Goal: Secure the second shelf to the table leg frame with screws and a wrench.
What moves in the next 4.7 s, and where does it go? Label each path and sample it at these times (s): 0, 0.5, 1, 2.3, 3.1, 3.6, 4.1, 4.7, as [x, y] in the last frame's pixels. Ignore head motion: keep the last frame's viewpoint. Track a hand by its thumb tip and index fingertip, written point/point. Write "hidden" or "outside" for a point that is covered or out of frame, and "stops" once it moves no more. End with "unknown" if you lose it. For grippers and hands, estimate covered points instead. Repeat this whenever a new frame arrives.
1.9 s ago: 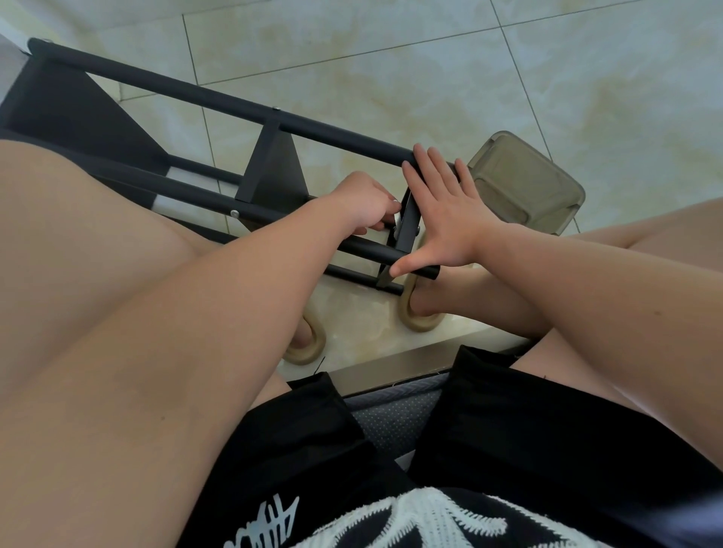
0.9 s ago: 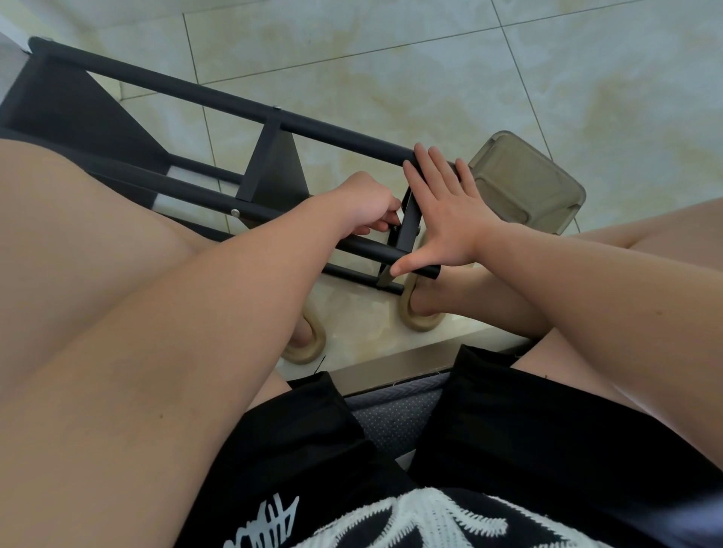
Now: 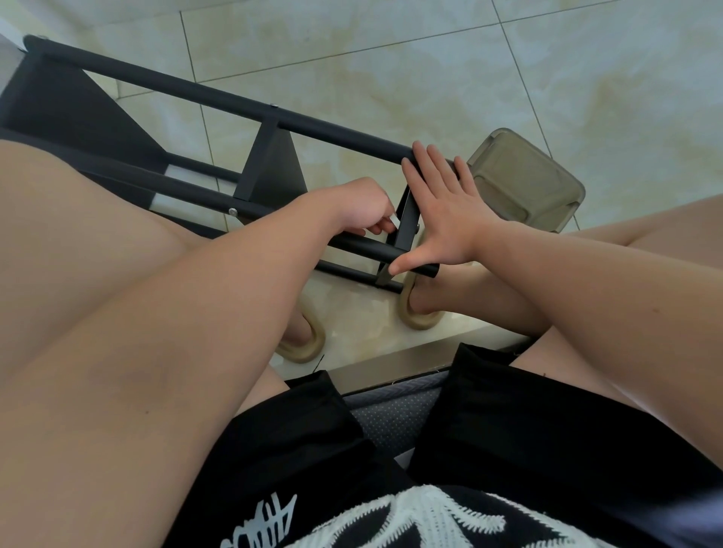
left hand: [387, 206]/[394, 219] [380, 214]/[388, 228] [376, 226]/[381, 239] [394, 206]/[396, 212] [396, 204]/[396, 201] [394, 200]/[397, 206] [390, 205]/[396, 215] [382, 212]/[389, 222]

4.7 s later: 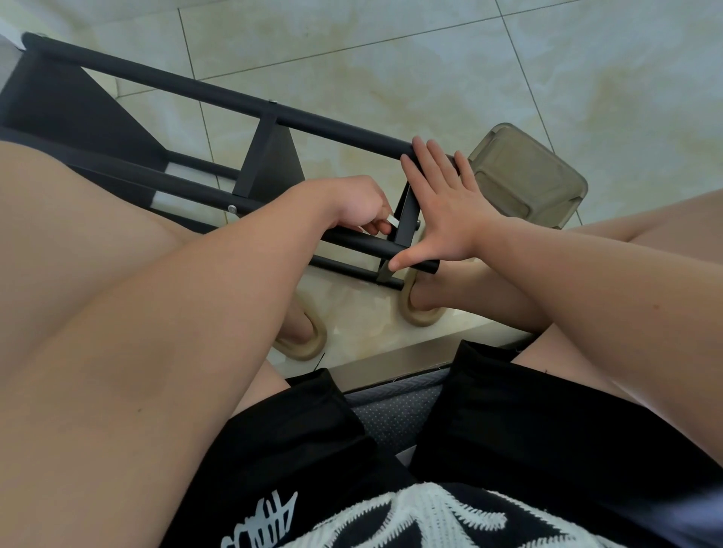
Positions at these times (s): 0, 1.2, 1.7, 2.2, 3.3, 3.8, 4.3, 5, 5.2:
black three-tier shelf frame: [267, 173] [265, 173] [267, 172] [263, 152] [263, 132] [271, 80] [267, 100] [270, 100] [272, 106]
small silver wrench: [391, 219] [388, 231] [389, 232] [377, 151] [336, 50] [324, 107] [320, 143] [348, 71] [347, 99]
left hand: [382, 209]/[389, 219] [378, 227]/[380, 234] [373, 229]/[374, 233] [362, 140]/[367, 139] [309, 56]/[316, 45] [302, 107]/[308, 104] [301, 145]/[307, 146] [330, 59]/[338, 69] [333, 96]/[337, 101]
right hand: [383, 266]/[406, 155] [384, 265]/[406, 153] [385, 265]/[406, 153] [418, 192]/[423, 137] [405, 110]/[430, 92] [394, 147]/[393, 100] [382, 173]/[387, 115] [387, 144]/[392, 87] [378, 153]/[386, 93]

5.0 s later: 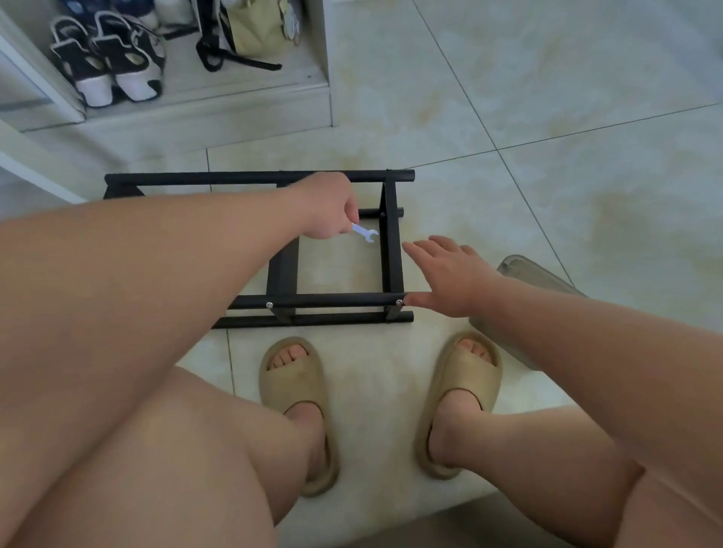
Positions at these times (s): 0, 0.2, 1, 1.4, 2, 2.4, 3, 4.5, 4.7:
black three-tier shelf frame: [282, 254] [283, 254] [284, 236] [271, 220] stops
small silver wrench: [361, 230] [359, 248] [370, 270] [367, 250] [378, 247] stops
left hand: [344, 222]/[351, 228] [345, 246]/[349, 249] [363, 268]/[366, 269] [360, 252]/[363, 252] [379, 253]/[378, 252] [376, 243]/[377, 244] [379, 240]/[378, 242] [375, 242]/[375, 243] [374, 244]/[374, 245]
right hand: [401, 295]/[404, 238] [391, 298]/[397, 238] [382, 297]/[379, 226] [377, 274]/[363, 209] [378, 276]/[370, 208] stops

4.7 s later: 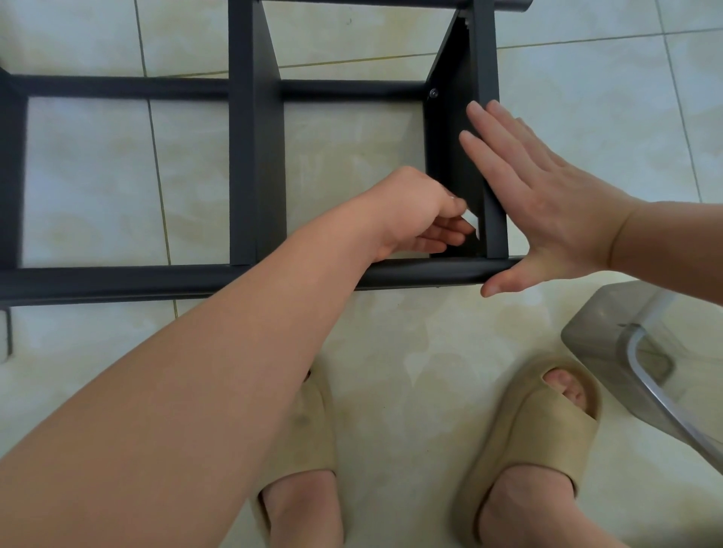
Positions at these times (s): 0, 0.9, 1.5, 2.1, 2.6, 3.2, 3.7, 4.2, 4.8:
black three-tier shelf frame: [255, 138] [255, 137] [256, 137] [259, 128] stops
small silver wrench: [468, 215] [461, 229] [465, 242] [458, 227] [464, 209] [464, 200] [467, 206] [463, 217] [467, 231]
left hand: [459, 206]/[461, 210] [441, 227]/[448, 233] [449, 254]/[451, 259] [451, 220]/[456, 219] [469, 196]/[464, 196] [468, 196]/[462, 195] [471, 206]/[466, 207] [456, 217]/[460, 221] [454, 233]/[462, 238]

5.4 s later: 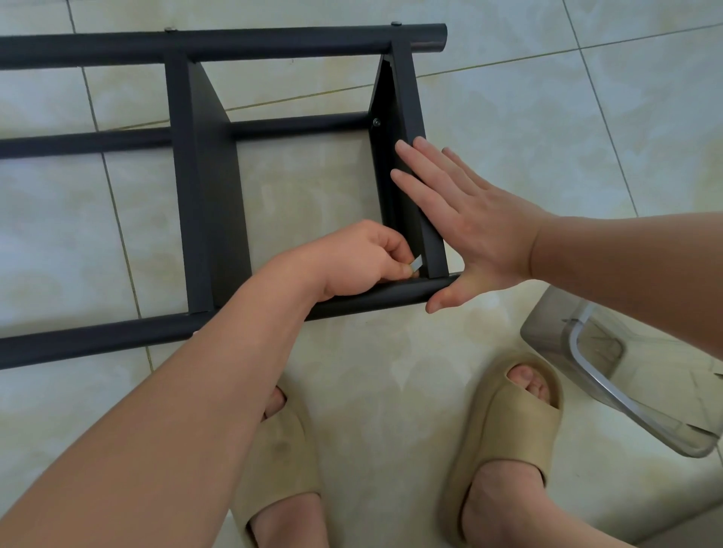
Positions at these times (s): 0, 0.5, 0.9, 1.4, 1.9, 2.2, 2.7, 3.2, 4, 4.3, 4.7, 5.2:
small silver wrench: [416, 264] [407, 250] [406, 242] [401, 233] [409, 237] [405, 227] [402, 223] [408, 234] [407, 246] [407, 248] [406, 256] [410, 264]
left hand: [407, 273]/[406, 278] [399, 257]/[403, 257] [407, 237]/[408, 239] [396, 226]/[399, 222] [405, 231]/[406, 233] [395, 217]/[396, 220] [395, 214]/[393, 216] [403, 227]/[406, 229] [400, 239]/[403, 246] [396, 245]/[402, 251] [393, 257]/[400, 263] [399, 274]/[400, 277]

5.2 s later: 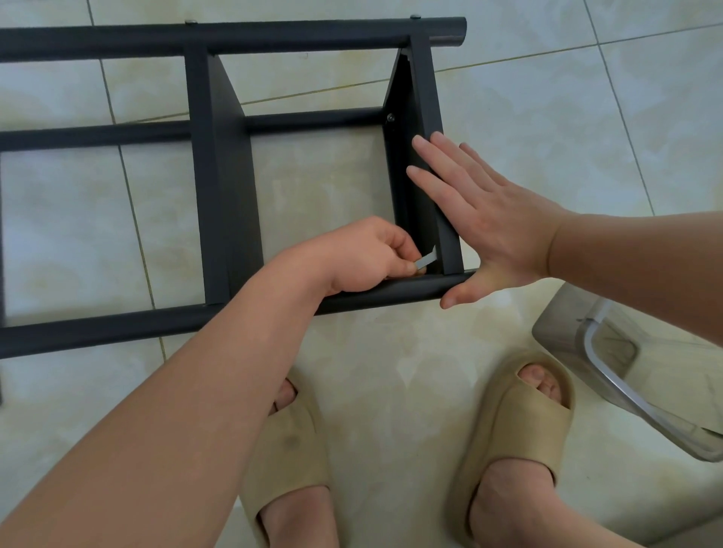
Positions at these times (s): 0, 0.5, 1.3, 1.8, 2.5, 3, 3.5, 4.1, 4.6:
small silver wrench: [425, 260] [422, 252] [412, 225] [421, 210] [424, 216] [425, 228] [425, 238] [427, 254] [429, 258]
left hand: [413, 270]/[415, 273] [410, 257]/[416, 258] [402, 216]/[399, 217] [426, 210]/[421, 209] [425, 208]/[423, 208] [425, 220]/[427, 228] [414, 232]/[424, 239] [416, 261]/[424, 266] [422, 267]/[424, 272]

